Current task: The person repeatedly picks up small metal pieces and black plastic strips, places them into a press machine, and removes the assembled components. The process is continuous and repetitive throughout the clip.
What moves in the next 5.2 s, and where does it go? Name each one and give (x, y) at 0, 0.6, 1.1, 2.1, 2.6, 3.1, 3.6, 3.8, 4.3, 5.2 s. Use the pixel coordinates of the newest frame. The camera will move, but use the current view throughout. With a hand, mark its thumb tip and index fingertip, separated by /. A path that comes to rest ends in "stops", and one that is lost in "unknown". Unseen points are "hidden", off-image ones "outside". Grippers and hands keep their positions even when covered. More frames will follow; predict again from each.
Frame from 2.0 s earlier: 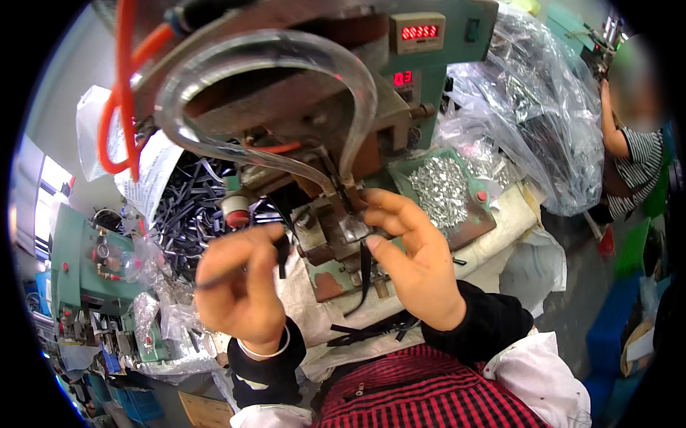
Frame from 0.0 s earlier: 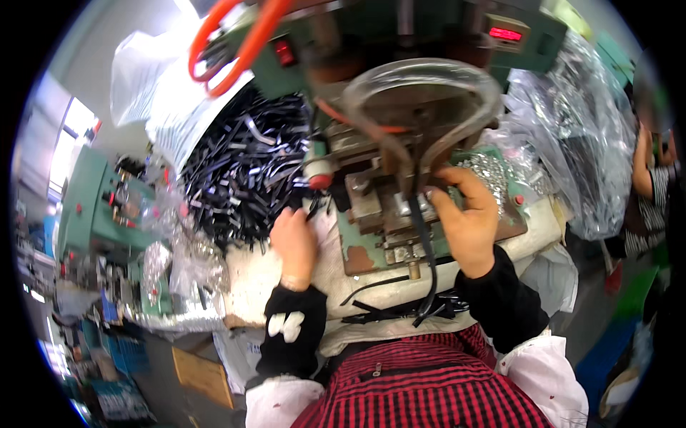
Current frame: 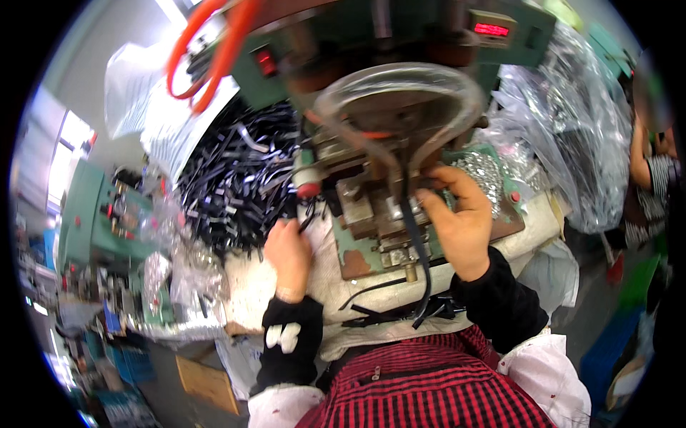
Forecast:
black plastic strip: (304, 223) (250, 245) (277, 247) (413, 257) (408, 261) (415, 259) (415, 259) (415, 259) hidden hidden
black plastic strip: hidden hidden hidden hidden hidden hidden hidden (274, 240) (319, 305) (381, 294)
bunch of black plastic strips: (407, 312) (407, 312) (407, 312) (407, 312) (407, 312) (407, 312) (407, 312) (407, 312) (407, 312) (516, 296)
cream woven sheet: (391, 330) (391, 330) (391, 330) (391, 330) (391, 330) (391, 330) (391, 330) (391, 330) (391, 330) (447, 293)
small silver metal piece: (419, 190) (400, 207) (400, 207) hidden hidden hidden hidden hidden hidden hidden
small silver metal piece: hidden hidden hidden hidden hidden (454, 229) (427, 192) (403, 189) (395, 207) hidden
left hand: (302, 231)/(299, 231) (235, 239)/(249, 232) (281, 219)/(277, 198) (420, 258)/(427, 255) (385, 266)/(396, 260) (286, 240)/(286, 240) (272, 242)/(270, 236) (271, 235)/(270, 221) (346, 319)/(338, 317) (502, 318)/(500, 313)
right hand: (423, 197)/(428, 179) (470, 179)/(473, 175) (454, 192)/(461, 172) (490, 174)/(504, 144) (453, 284)/(451, 279) (460, 241)/(462, 234) (436, 205)/(435, 192) (406, 199)/(413, 167) (472, 229)/(470, 199) (470, 334)/(471, 333)

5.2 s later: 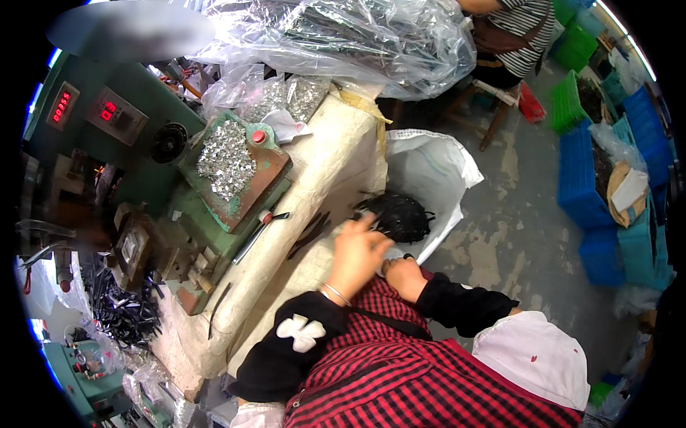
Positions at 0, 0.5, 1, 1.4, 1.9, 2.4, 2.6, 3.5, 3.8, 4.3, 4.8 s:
black plastic strip: (218, 308) (218, 308) (213, 308) (193, 336) (150, 277) (160, 272) (158, 271) (163, 278) (163, 278) hidden hidden
black plastic strip: hidden hidden hidden hidden hidden hidden hidden hidden hidden (126, 344) (133, 281)
bunch of black plastic strips: (388, 214) (406, 218) (406, 218) (406, 218) hidden hidden hidden hidden hidden hidden hidden
cream woven sheet: (305, 262) (317, 265) (125, 340) stops
small silver metal piece: hidden hidden hidden hidden hidden hidden hidden (237, 175) (141, 226) (129, 253) hidden
left hand: (385, 247)/(383, 243) (317, 298)/(313, 289) (214, 319)/(208, 318) (195, 330)/(198, 314) (158, 290)/(145, 276) (163, 270)/(149, 263) (166, 283)/(152, 272) (150, 289)/(148, 286) (144, 304)/(137, 292) (144, 322)/(130, 314) (176, 286)/(155, 285)
right hand: (389, 274)/(390, 271) (370, 269)/(368, 257) (261, 254)/(256, 248) (287, 290)/(284, 281) (249, 179)/(249, 170) (226, 166)/(227, 159) (219, 173)/(212, 163) (247, 181)/(240, 176) (144, 229)/(137, 210) (151, 244)/(130, 219) (226, 169)/(225, 160)

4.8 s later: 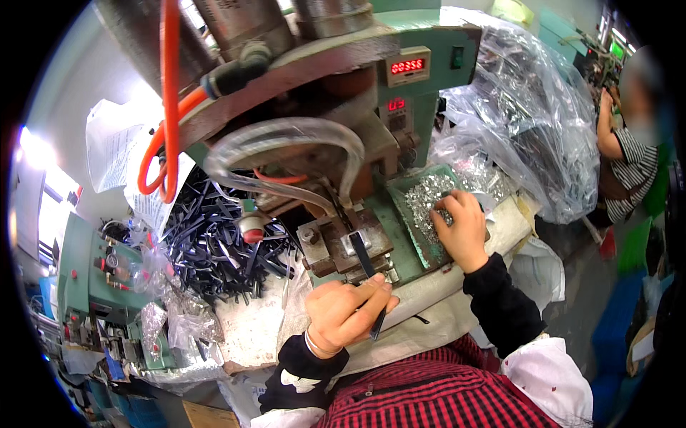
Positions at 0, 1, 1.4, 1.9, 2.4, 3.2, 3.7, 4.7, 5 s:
translucent gray plastic strip: hidden hidden hidden (246, 247) (336, 289) (305, 294) (374, 282) stops
small silver metal piece: hidden (475, 226) (361, 217) (352, 231) (357, 243) (357, 243) hidden hidden hidden
small silver metal piece: hidden hidden hidden hidden hidden hidden (445, 204) (451, 211) (375, 226)
left hand: (389, 295)/(389, 290) (270, 289)/(267, 289) (259, 260)/(271, 268) (253, 235)/(253, 232) (350, 294)/(346, 293) (323, 276)/(324, 279) (378, 275)/(381, 276) (264, 253)/(259, 256) (275, 272)/(269, 273)
right hand: (436, 216)/(441, 210) (476, 232)/(476, 224) (368, 224)/(368, 211) (353, 238)/(359, 202) (402, 250)/(414, 214) (388, 243)/(375, 221) (447, 207)/(450, 202) (456, 216)/(454, 209) (392, 234)/(387, 219)

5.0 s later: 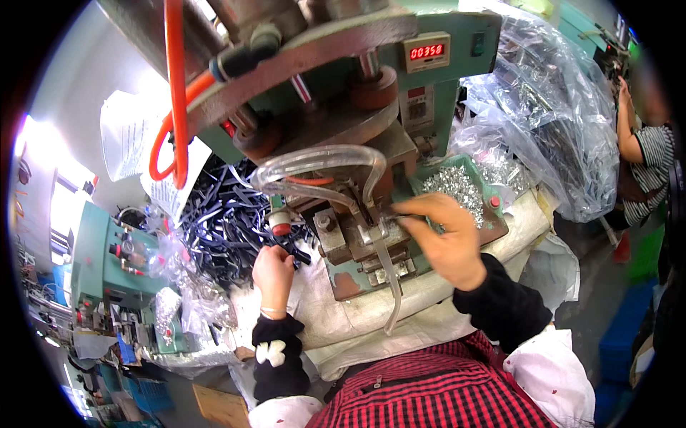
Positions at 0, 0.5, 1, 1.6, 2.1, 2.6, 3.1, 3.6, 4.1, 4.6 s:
black plastic strip: hidden (271, 249) (389, 269) (393, 269) (393, 269) (393, 269) hidden hidden hidden hidden
black plastic strip: hidden hidden hidden hidden (286, 265) (258, 278) (392, 274) hidden hidden hidden
small silver metal piece: (394, 214) (374, 229) hidden hidden hidden hidden hidden hidden hidden hidden
small silver metal piece: hidden hidden hidden (444, 194) (470, 225) (380, 209) hidden hidden hidden hidden
left hand: (292, 257)/(286, 258) (283, 235)/(283, 230) (402, 269)/(400, 268) (267, 262)/(263, 263) (289, 278)/(282, 278) (270, 253)/(274, 249) (400, 273)/(402, 271) (400, 266)/(397, 264) (428, 283)/(428, 270) (260, 249)/(249, 238)
right hand: (411, 222)/(406, 207) (383, 237)/(382, 196) (461, 199)/(465, 195) (449, 198)/(450, 191) (469, 229)/(466, 222) (381, 219)/(389, 190) (472, 230)/(479, 217) (424, 199)/(430, 190) (426, 179)/(432, 166) (444, 214)/(449, 214)

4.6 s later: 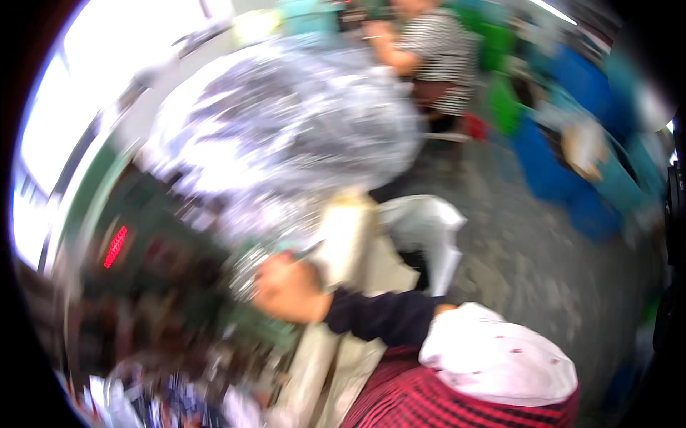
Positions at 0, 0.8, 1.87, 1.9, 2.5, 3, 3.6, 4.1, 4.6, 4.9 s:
black plastic strip: hidden hidden hidden hidden hidden hidden (194, 411) (225, 423) (239, 378) (239, 379)
small silver metal piece: hidden hidden hidden hidden hidden (248, 271) (210, 337) (206, 360) hidden hidden
left hand: (197, 407)/(183, 405) (207, 395)/(205, 401) (274, 390)/(264, 403) (273, 388)/(261, 402) (281, 417)/(265, 421) (216, 399)/(211, 403) (195, 405)/(194, 402) (234, 393)/(225, 397) (260, 367)/(253, 371) (254, 417)/(248, 417)
right hand: (267, 288)/(271, 284) (232, 352)/(212, 354) (267, 269)/(266, 266) (267, 268)/(266, 265) (250, 275)/(248, 272) (255, 270)/(251, 264) (218, 337)/(207, 320) (243, 321)/(228, 298) (260, 286)/(254, 281) (265, 266)/(262, 262)

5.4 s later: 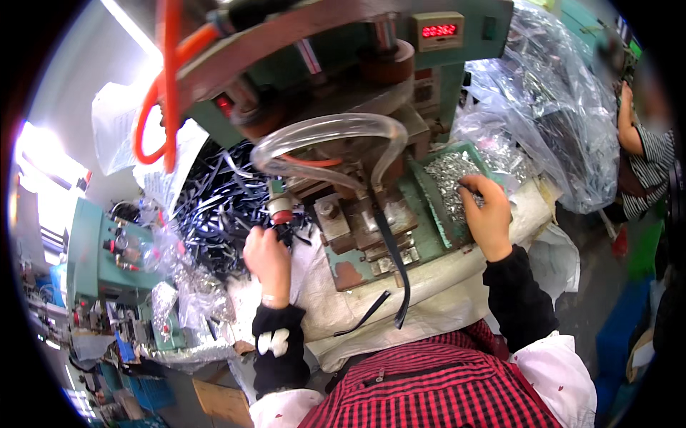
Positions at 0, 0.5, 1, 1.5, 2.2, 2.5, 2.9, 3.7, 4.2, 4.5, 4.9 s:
black plastic strip: hidden (269, 249) (330, 293) (400, 259) (405, 262) (405, 262) (405, 262) hidden hidden hidden hidden
black plastic strip: hidden hidden hidden hidden hidden hidden (279, 256) (400, 260) stops
small silver metal piece: (461, 185) (391, 197) (383, 217) hidden hidden hidden hidden hidden hidden hidden hidden
small silver metal piece: hidden hidden hidden hidden (450, 169) (471, 190) (393, 196) hidden hidden hidden hidden
small silver metal piece: hidden hidden hidden hidden hidden hidden hidden hidden (475, 186) (445, 177) (430, 196)
left hand: (278, 241)/(274, 240) (269, 243)/(274, 242) (352, 260)/(351, 260) (402, 251)/(407, 255) (267, 218)/(265, 217) (269, 220)/(272, 211) (256, 244)/(255, 226) (417, 260)/(407, 260) (250, 272)/(244, 266) (254, 232)/(254, 223) (249, 230)/(251, 218)
right hand: (465, 190)/(465, 183) (392, 206)/(395, 183) (426, 219)/(420, 189) (457, 191)/(465, 184) (455, 175)/(455, 169) (473, 196)/(474, 189) (395, 205)/(399, 181) (469, 187)/(475, 183) (476, 191)/(478, 189) (449, 184)/(450, 175) (438, 203)/(435, 191)

